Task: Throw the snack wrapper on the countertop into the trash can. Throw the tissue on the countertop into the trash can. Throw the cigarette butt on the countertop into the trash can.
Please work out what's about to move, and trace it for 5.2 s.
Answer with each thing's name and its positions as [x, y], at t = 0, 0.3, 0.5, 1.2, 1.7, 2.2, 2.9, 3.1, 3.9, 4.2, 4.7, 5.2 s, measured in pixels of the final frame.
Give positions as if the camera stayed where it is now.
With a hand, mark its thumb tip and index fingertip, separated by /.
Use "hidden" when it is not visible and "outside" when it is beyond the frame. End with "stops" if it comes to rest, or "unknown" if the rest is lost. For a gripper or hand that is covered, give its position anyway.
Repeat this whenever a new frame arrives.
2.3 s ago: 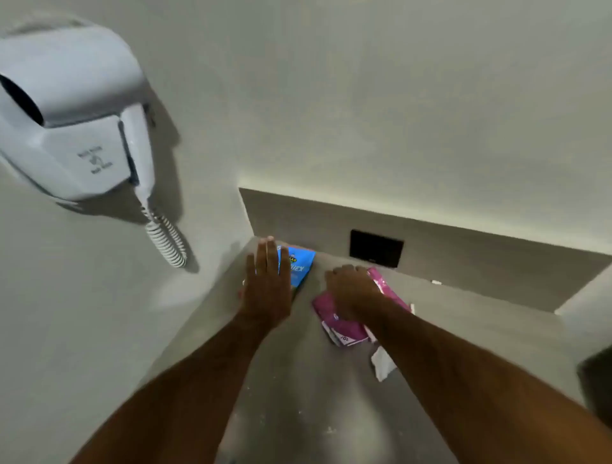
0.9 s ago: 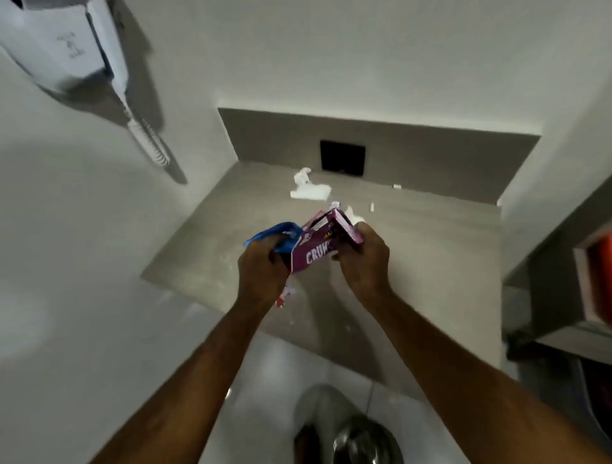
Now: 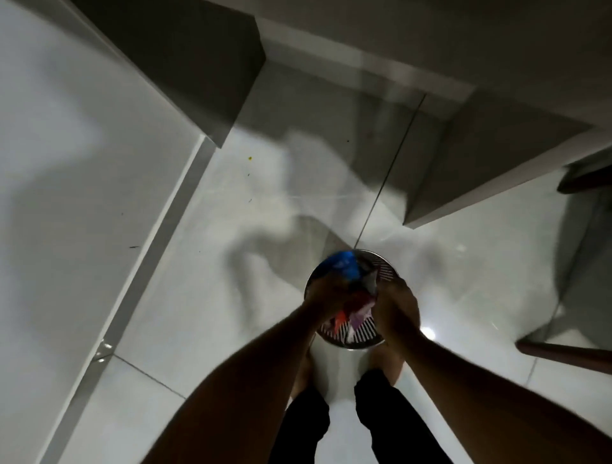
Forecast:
magenta snack wrapper: [361, 298] [362, 283] stops
larger white tissue: hidden hidden hidden hidden hidden outside [347, 307] [347, 297] hidden hidden hidden hidden
smaller white tissue: hidden hidden hidden hidden outside outside [381, 286] [368, 293] hidden hidden hidden hidden
left hand: [356, 287]/[346, 276] [334, 275]/[333, 267] [310, 258]/[306, 224] unknown
right hand: [377, 280]/[374, 282] [369, 299]/[374, 263] [373, 292]/[389, 242] unknown

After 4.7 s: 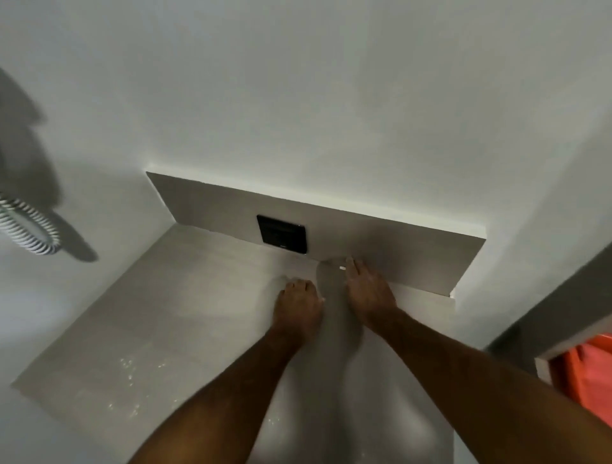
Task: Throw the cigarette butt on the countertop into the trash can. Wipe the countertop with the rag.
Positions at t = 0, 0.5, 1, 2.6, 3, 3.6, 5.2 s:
white cigarette butt: [322, 299] [319, 303] outside hidden hidden hidden hidden
white cigarette butt: [342, 268] [325, 374] outside hidden hidden hidden hidden
coral red rag: [597, 378] [597, 378] [597, 378] [597, 378] [586, 367] [570, 351] outside
left hand: [320, 297]/[308, 287] [316, 305]/[309, 307] outside [488, 455]/[452, 376] [462, 398]/[431, 348] [477, 423]/[432, 360] outside
right hand: [349, 282]/[351, 257] [348, 279]/[348, 274] outside [583, 457]/outside unknown

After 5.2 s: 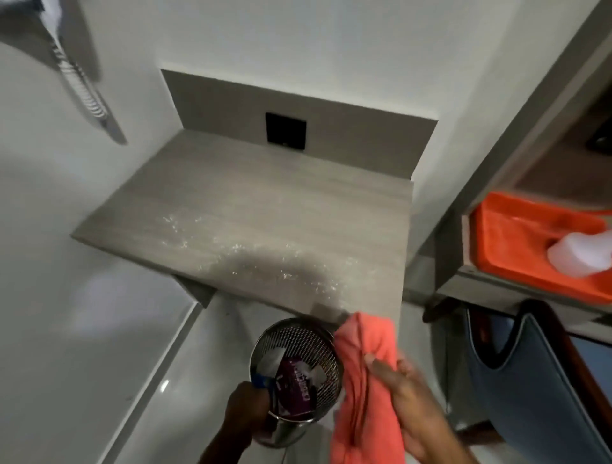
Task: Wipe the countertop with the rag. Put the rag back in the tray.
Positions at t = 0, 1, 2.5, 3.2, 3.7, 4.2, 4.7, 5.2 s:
coral red rag: [367, 390] [306, 300] [213, 193] [204, 324] [324, 385] [324, 381] [334, 351] [312, 207]
round metal mesh trash can: [295, 375] [279, 353] [150, 293] [192, 328] [303, 383] [322, 403] [322, 403] hidden
left hand: [264, 387]/[265, 400] [266, 373]/[278, 383] [140, 318]/[148, 336] [183, 356]/[182, 375] [291, 406]/[292, 406] [302, 390]/[302, 401] [316, 353]/[322, 338] [258, 209]/[269, 200]
right hand: [361, 356]/[352, 343] [274, 331]/[268, 297] [194, 199]/[200, 186] [223, 329]/[210, 314] [327, 385]/[327, 373] [334, 391]/[333, 373] [318, 414]/[337, 361] [338, 238]/[336, 231]

